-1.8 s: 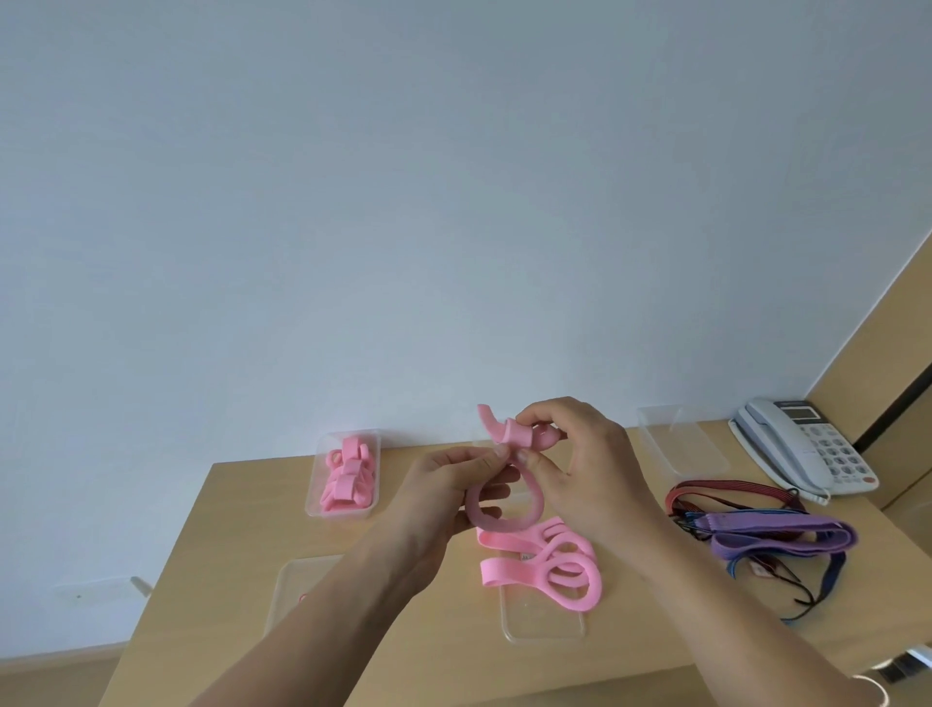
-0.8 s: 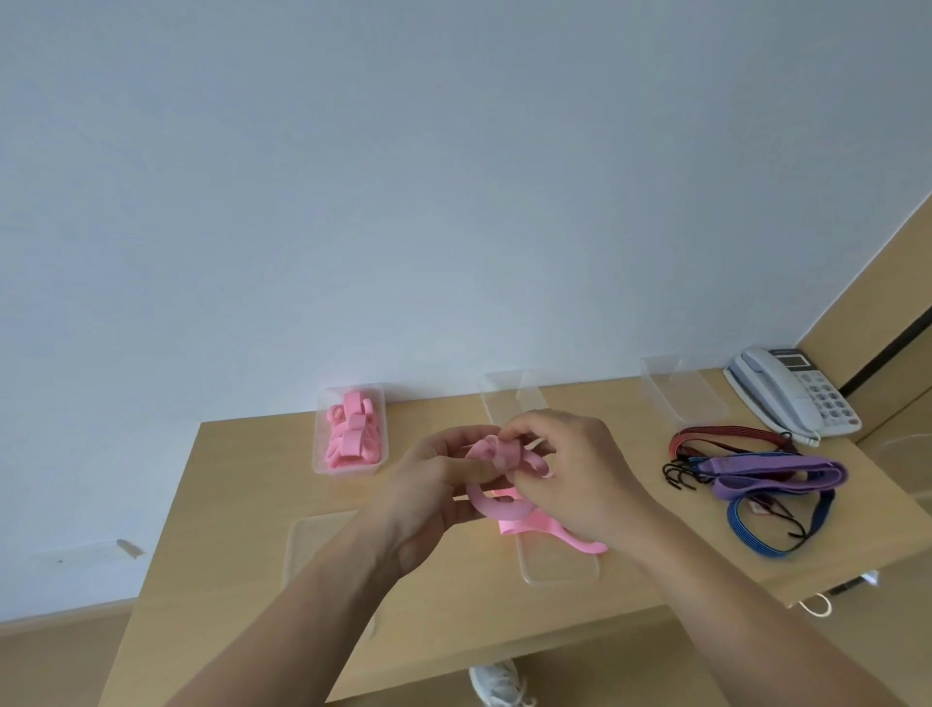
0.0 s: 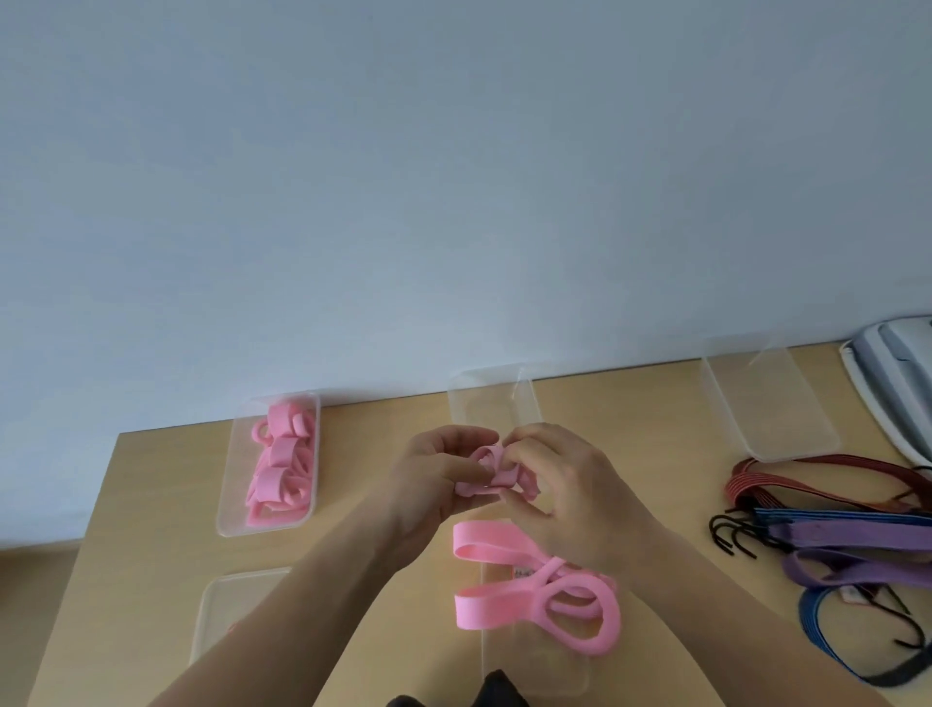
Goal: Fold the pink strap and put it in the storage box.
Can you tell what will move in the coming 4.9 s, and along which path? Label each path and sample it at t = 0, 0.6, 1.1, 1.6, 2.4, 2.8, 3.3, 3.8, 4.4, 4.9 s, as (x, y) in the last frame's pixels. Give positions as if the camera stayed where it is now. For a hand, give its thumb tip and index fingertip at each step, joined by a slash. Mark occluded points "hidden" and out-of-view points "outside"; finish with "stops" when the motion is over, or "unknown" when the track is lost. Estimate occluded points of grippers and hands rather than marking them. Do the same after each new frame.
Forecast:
pink strap with loop handles: (498, 471) (497, 434) (479, 416) (498, 412) stops
pink strap with loop handles: (533, 602) (533, 602) (533, 602) (533, 602) outside hidden hidden hidden outside outside
left hand: (489, 480)/(494, 447) (477, 413)/(476, 403) (455, 434)/(452, 418) (447, 524)/(443, 496) outside/(475, 631) outside unknown
right hand: (507, 487)/(505, 468) (507, 433)/(508, 415) (503, 422)/(491, 410) (552, 464)/(564, 454) (598, 701)/(569, 677) unknown

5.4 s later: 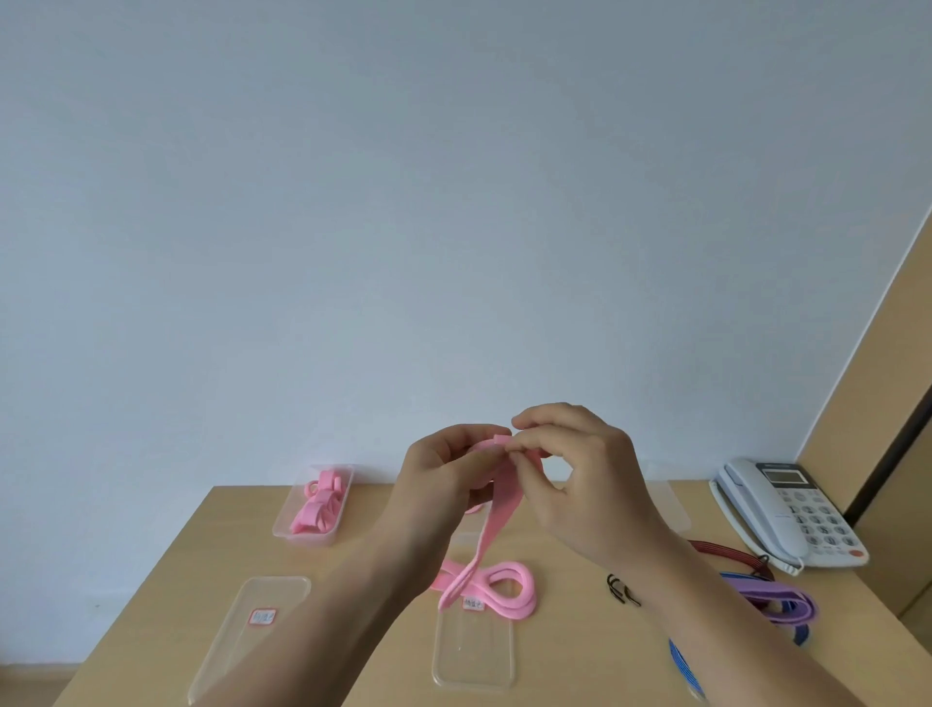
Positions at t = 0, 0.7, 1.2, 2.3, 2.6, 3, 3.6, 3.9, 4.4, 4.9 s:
pink strap with loop handles: (499, 503) (509, 515) (493, 544) (509, 543) (520, 534) (521, 549) (519, 543) (519, 533) (514, 549) (506, 556)
left hand: (501, 447)/(516, 448) (506, 452)/(526, 467) (513, 497)/(524, 497) (513, 489)/(535, 500) (528, 493)/(545, 489) (527, 501)/(541, 509) (523, 481)/(546, 487) (522, 489)/(545, 485) (529, 494)/(532, 494) (518, 498)/(524, 520)
right hand: (522, 450)/(506, 441) (526, 459)/(511, 455) (538, 459)/(519, 456) (542, 475)/(538, 464) (550, 482)/(539, 469) (552, 486)/(544, 477) (543, 498)/(525, 489) (537, 472)/(529, 465) (545, 492)/(533, 477) (536, 492)/(530, 477)

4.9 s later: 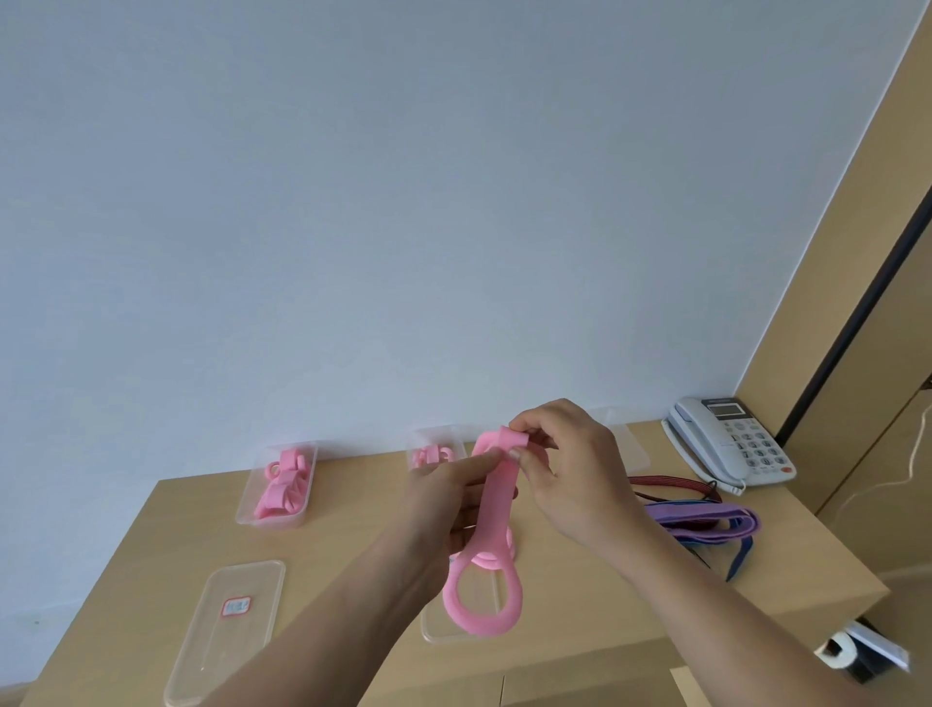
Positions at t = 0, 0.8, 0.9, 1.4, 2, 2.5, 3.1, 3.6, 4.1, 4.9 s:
pink strap with loop handles: (494, 513) (487, 509) (488, 502) (485, 504) (492, 488) (486, 487) (487, 477) (482, 461) (480, 452) (475, 444)
left hand: (503, 455)/(509, 476) (485, 455)/(501, 470) (488, 462)/(504, 468) (485, 475)/(497, 480) (471, 439)/(500, 468) (472, 456)/(495, 467) (474, 468)/(480, 444) (468, 450)/(497, 445) (459, 444)/(493, 435) (451, 430)/(478, 428)
right hand: (520, 447)/(514, 434) (522, 447)/(507, 428) (518, 440)/(511, 406) (502, 454)/(499, 455) (510, 458)/(510, 447) (505, 479)/(494, 459) (503, 456)/(491, 441) (490, 446)/(485, 422) (493, 442)/(476, 420) (490, 443)/(477, 410)

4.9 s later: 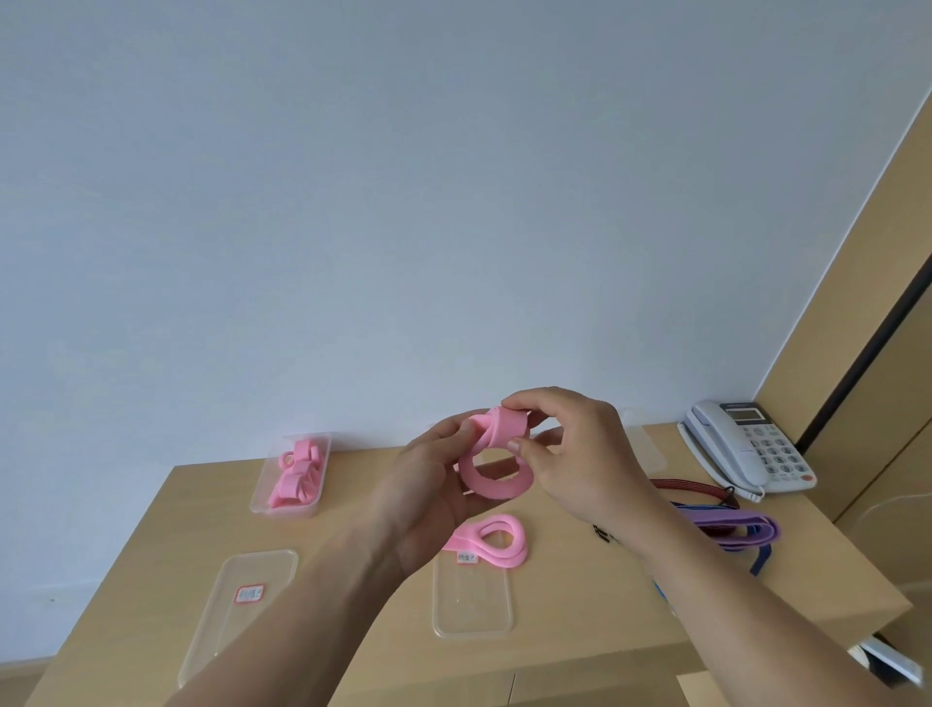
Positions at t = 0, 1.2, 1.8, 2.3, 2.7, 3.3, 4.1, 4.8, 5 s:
pink strap with loop handles: (498, 442) (416, 535) (443, 452) (439, 450) (442, 438) (442, 458) (446, 451) (446, 451) hidden
pink strap with loop handles: (482, 541) (482, 541) (482, 541) (482, 541) (482, 541) (482, 541) (474, 541) (480, 453) (461, 409)
left hand: (474, 427)/(501, 426) (417, 506)/(440, 519) (421, 456)/(426, 465) (424, 475)/(427, 469) (424, 475)/(426, 471) (425, 476)/(425, 470) (442, 539)/(430, 521) (476, 468)/(476, 439) (472, 441)/(466, 405)
right hand: (514, 442)/(502, 408) (440, 555)/(434, 526) (454, 476)/(451, 455) (449, 475)/(444, 456) (456, 455)/(452, 441) (456, 480)/(448, 461) (506, 534)/(517, 525) (515, 409)/(509, 395) (513, 354)/(512, 345)

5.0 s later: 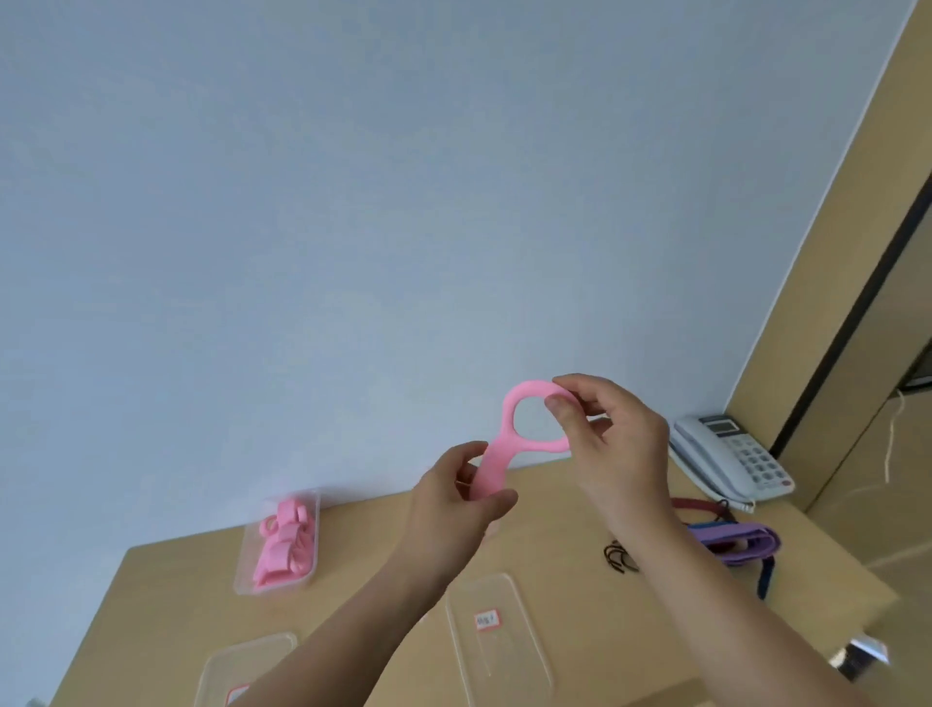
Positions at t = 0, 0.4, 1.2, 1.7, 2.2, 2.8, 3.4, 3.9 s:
pink strap with loop handles: (497, 459) (450, 584) (617, 597) (622, 587) (627, 603) (611, 586) (615, 587) (600, 593)
left hand: (513, 493)/(498, 453) (477, 546)/(482, 487) (607, 485)/(620, 481) (615, 505)/(616, 482) (618, 506)/(621, 485) (611, 506)/(614, 479) (613, 501)/(621, 512) (596, 521)/(593, 485)
right hand: (554, 398)/(553, 389) (494, 458)/(489, 447) (629, 478)/(619, 463) (643, 493)/(640, 459) (629, 495)/(613, 476) (606, 495)/(599, 482) (614, 496)/(614, 497) (605, 498)/(594, 485)

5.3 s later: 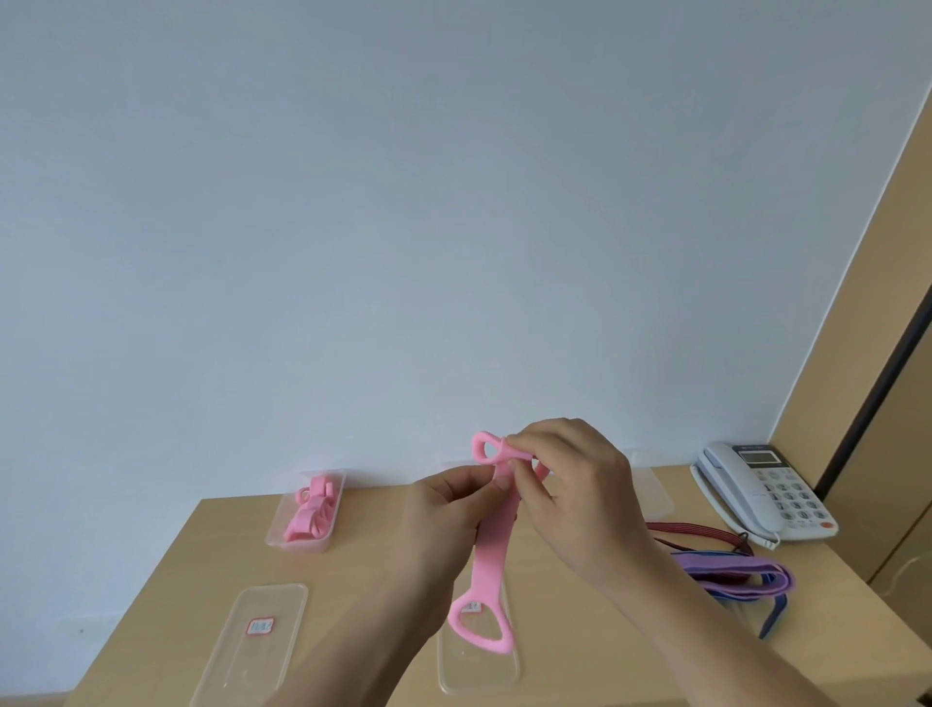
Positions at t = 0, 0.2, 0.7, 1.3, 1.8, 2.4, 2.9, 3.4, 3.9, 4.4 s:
pink strap with loop handles: (492, 536) (494, 543) (495, 535) (490, 531) (487, 555) (481, 537) (484, 548) (494, 548) (510, 545) (507, 545)
left hand: (508, 472)/(526, 482) (505, 468)/(521, 483) (494, 472)/(511, 484) (485, 484)/(501, 474) (487, 495)/(507, 508) (454, 454)/(491, 479) (475, 475)/(497, 482) (501, 490)/(488, 449) (507, 484)/(515, 505) (508, 509)/(524, 506)
right hand: (527, 458)/(509, 452) (524, 456)/(511, 452) (528, 467)/(500, 465) (509, 472)/(499, 466) (512, 487)/(508, 498) (511, 492)/(493, 482) (506, 493)/(482, 479) (508, 476)/(492, 471) (521, 479)/(512, 466) (534, 481)/(518, 464)

